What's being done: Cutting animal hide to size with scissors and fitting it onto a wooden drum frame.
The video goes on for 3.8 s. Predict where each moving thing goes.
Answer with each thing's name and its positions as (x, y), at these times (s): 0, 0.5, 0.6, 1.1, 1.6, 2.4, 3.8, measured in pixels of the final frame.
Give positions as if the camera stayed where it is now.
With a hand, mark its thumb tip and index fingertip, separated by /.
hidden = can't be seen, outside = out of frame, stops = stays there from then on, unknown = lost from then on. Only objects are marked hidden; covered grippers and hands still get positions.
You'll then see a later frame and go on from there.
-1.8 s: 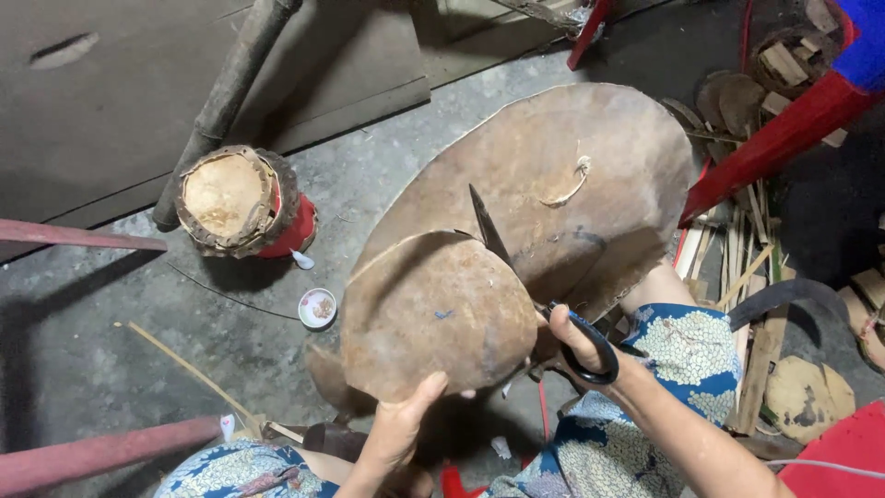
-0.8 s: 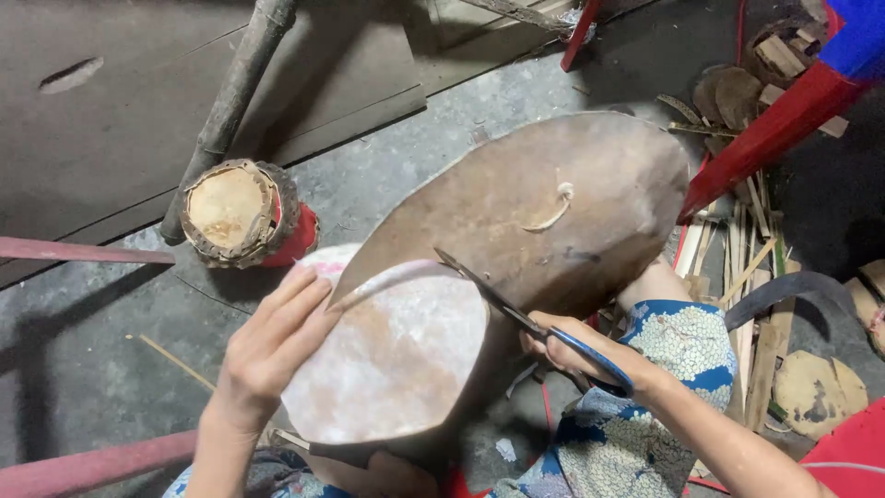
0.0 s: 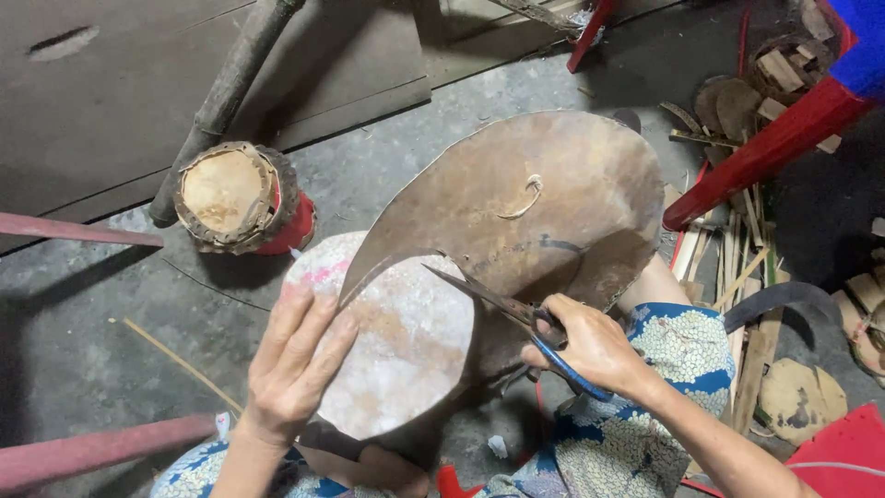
large scissors with blue handles: (523, 315) (522, 322) (520, 322) (524, 327) (520, 354) (529, 357) (603, 347)
large brown hide sheet: (526, 221) (523, 238) (521, 239) (517, 237) (521, 277) (539, 275) (516, 279)
round hide drumhead piece: (380, 332) (368, 347) (368, 348) (375, 333) (403, 285) (420, 318) (333, 314)
left hand: (347, 334)/(355, 319) (329, 360)/(339, 328) (325, 360)/(339, 330) (346, 344)/(342, 321) (418, 358)/(403, 320) (446, 376)/(445, 417) (372, 355)/(365, 355)
right hand: (530, 352)/(550, 339) (529, 344)/(537, 348) (523, 346)/(537, 345) (517, 346)/(535, 359) (521, 367)/(510, 385) (518, 378)/(527, 404) (563, 355)/(568, 374)

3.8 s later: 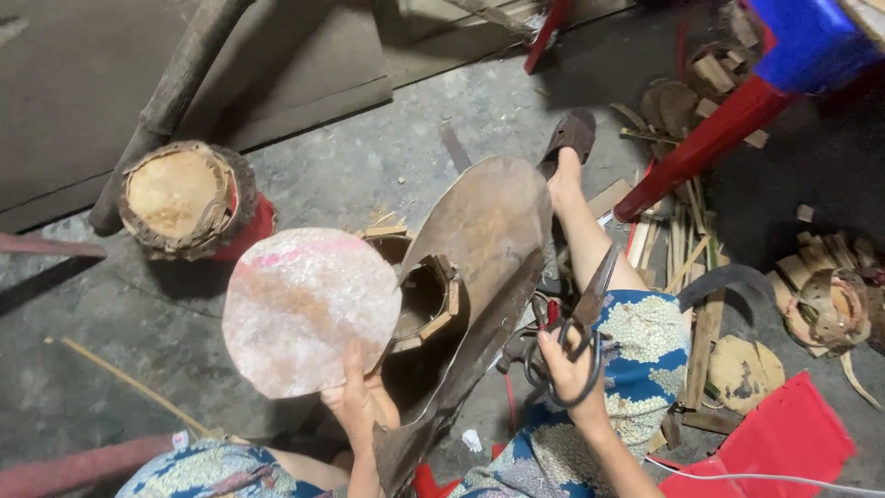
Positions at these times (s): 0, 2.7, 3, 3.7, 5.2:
large scissors with blue handles: (578, 326) hidden outside (606, 254) (587, 266)
large brown hide sheet: (491, 270) hidden (749, 129) (697, 160) (697, 160)
round hide drumhead piece: (311, 311) (342, 307) (335, 305) (321, 309) (423, 205)
left hand: (353, 351)/(346, 351) (372, 338)/(349, 324) (366, 335)/(351, 325) (354, 346)/(344, 331) (337, 314)/(335, 292)

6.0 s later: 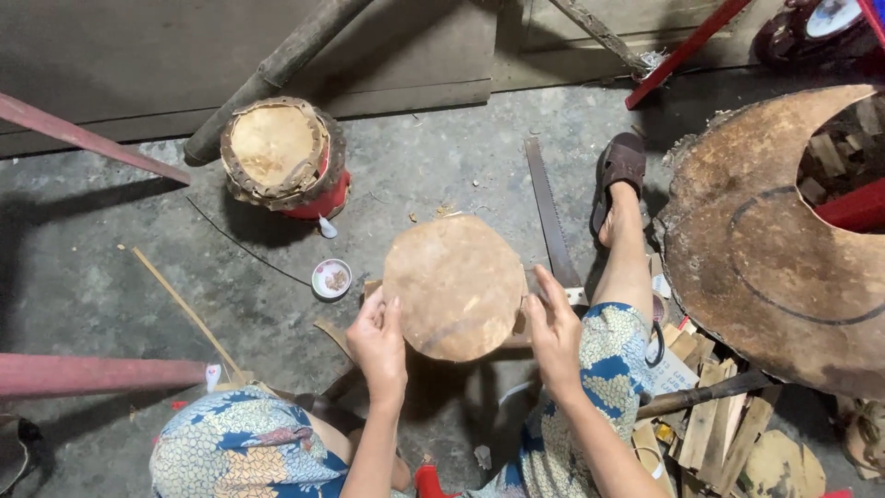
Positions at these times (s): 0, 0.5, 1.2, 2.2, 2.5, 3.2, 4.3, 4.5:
left hand: (398, 303)/(387, 285) (413, 299)/(387, 274) (419, 293)/(388, 267) (461, 218)/(456, 223) (462, 225)/(455, 200) (488, 334)/(449, 277) (487, 326)/(454, 276) (502, 315)/(490, 243)
right hand: (531, 298)/(535, 266) (507, 287)/(530, 257) (484, 288)/(526, 250) (514, 275)/(525, 254) (515, 273)/(525, 253) (527, 268)/(531, 250) (511, 272)/(528, 240) (509, 274)/(527, 240)

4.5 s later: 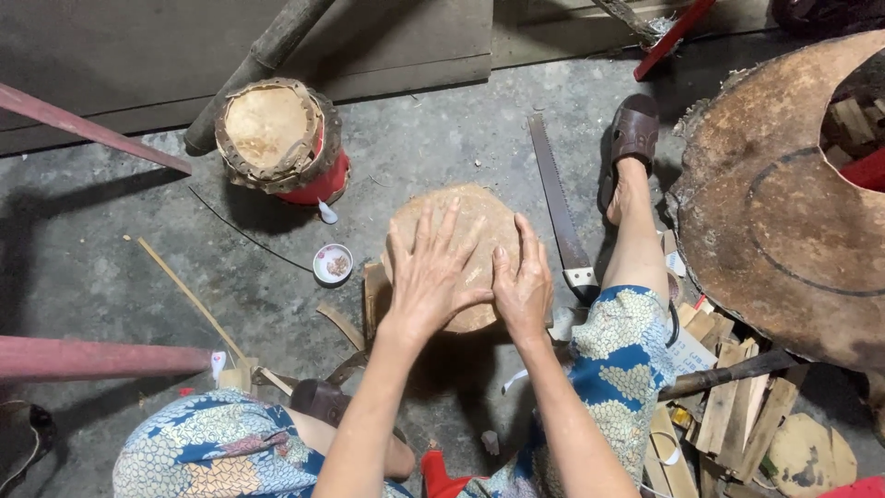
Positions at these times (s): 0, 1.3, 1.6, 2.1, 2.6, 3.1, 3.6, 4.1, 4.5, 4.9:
left hand: (493, 295)/(478, 221) (494, 294)/(477, 219) (420, 254)/(376, 225) (413, 253)/(396, 232) (406, 251)/(393, 231) (404, 253)/(388, 233) (405, 255)/(386, 233) (413, 230)/(403, 210) (412, 229)/(402, 208) (433, 212)/(425, 192)
right hand: (498, 251)/(517, 216) (494, 240)/(502, 202) (498, 242)/(506, 204) (499, 243)/(508, 203) (489, 241)/(498, 203) (541, 232)/(548, 207) (506, 249)/(523, 222) (507, 253)/(522, 223) (448, 281)/(514, 233) (447, 283)/(515, 237)

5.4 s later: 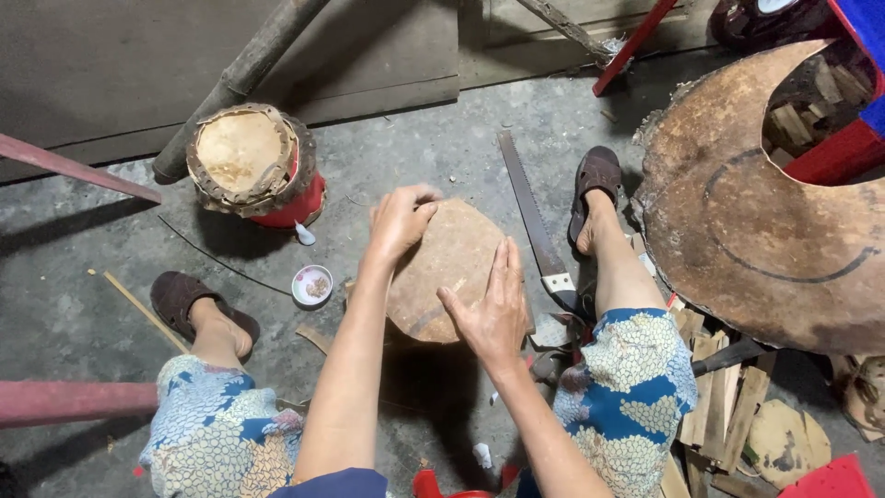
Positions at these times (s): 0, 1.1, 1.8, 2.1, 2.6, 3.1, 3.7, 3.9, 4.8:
left hand: (431, 208)/(446, 200) (464, 206)/(449, 208) (460, 201)/(448, 209) (392, 210)/(384, 196) (393, 265)/(369, 244) (389, 269)/(372, 247) (392, 263)/(378, 242) stops
right hand: (438, 290)/(502, 240) (464, 278)/(508, 238) (465, 282)/(503, 240) (467, 284)/(506, 241) (486, 253)/(517, 217) (475, 260)/(493, 225) (500, 249)/(500, 220) (513, 245)/(503, 220) (479, 252)/(492, 224)

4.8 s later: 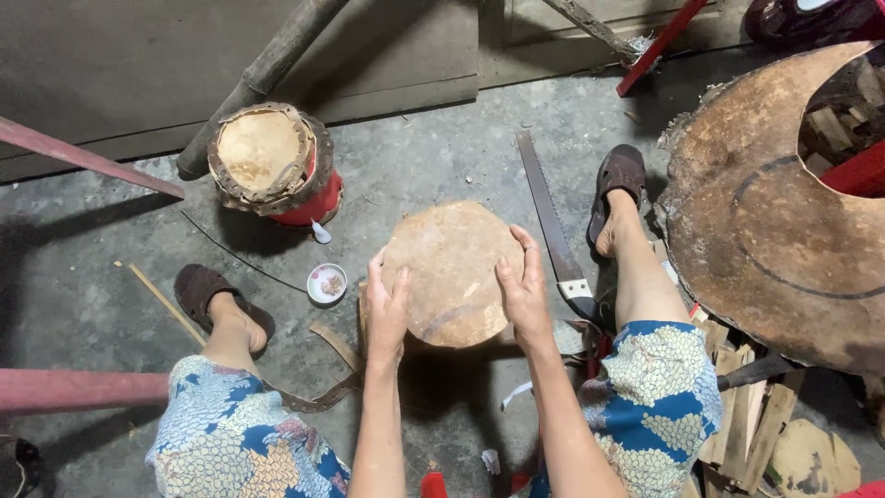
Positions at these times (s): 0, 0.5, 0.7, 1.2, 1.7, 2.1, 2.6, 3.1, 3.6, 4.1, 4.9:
large scissors with blue handles: hidden hidden hidden hidden hidden hidden (695, 309) (651, 301) (656, 301) (754, 267) (609, 196)
round hide drumhead piece: (452, 274) (455, 275) (450, 277) (448, 277) (450, 277) (455, 277) (459, 268) (457, 277) (461, 282) (457, 282) (484, 227)
left hand: (409, 268)/(392, 246) (412, 276)/(392, 251) (413, 277)/(391, 251) (423, 250)/(392, 206) (455, 216)/(457, 211) (462, 219)/(460, 214) (462, 210)/(457, 207) (464, 217)/(459, 213) (466, 218)/(462, 216) (464, 220)/(457, 215) (464, 285)/(461, 286)
right hand: (494, 259)/(509, 229) (487, 266)/(519, 229) (462, 283)/(507, 227) (436, 306)/(487, 246) (439, 307)/(488, 245) (440, 307)/(488, 246) (507, 329)/(535, 288) (654, 333)/(665, 322) (644, 328)/(669, 323) (688, 262)/(722, 264) (561, 215)/(585, 199)

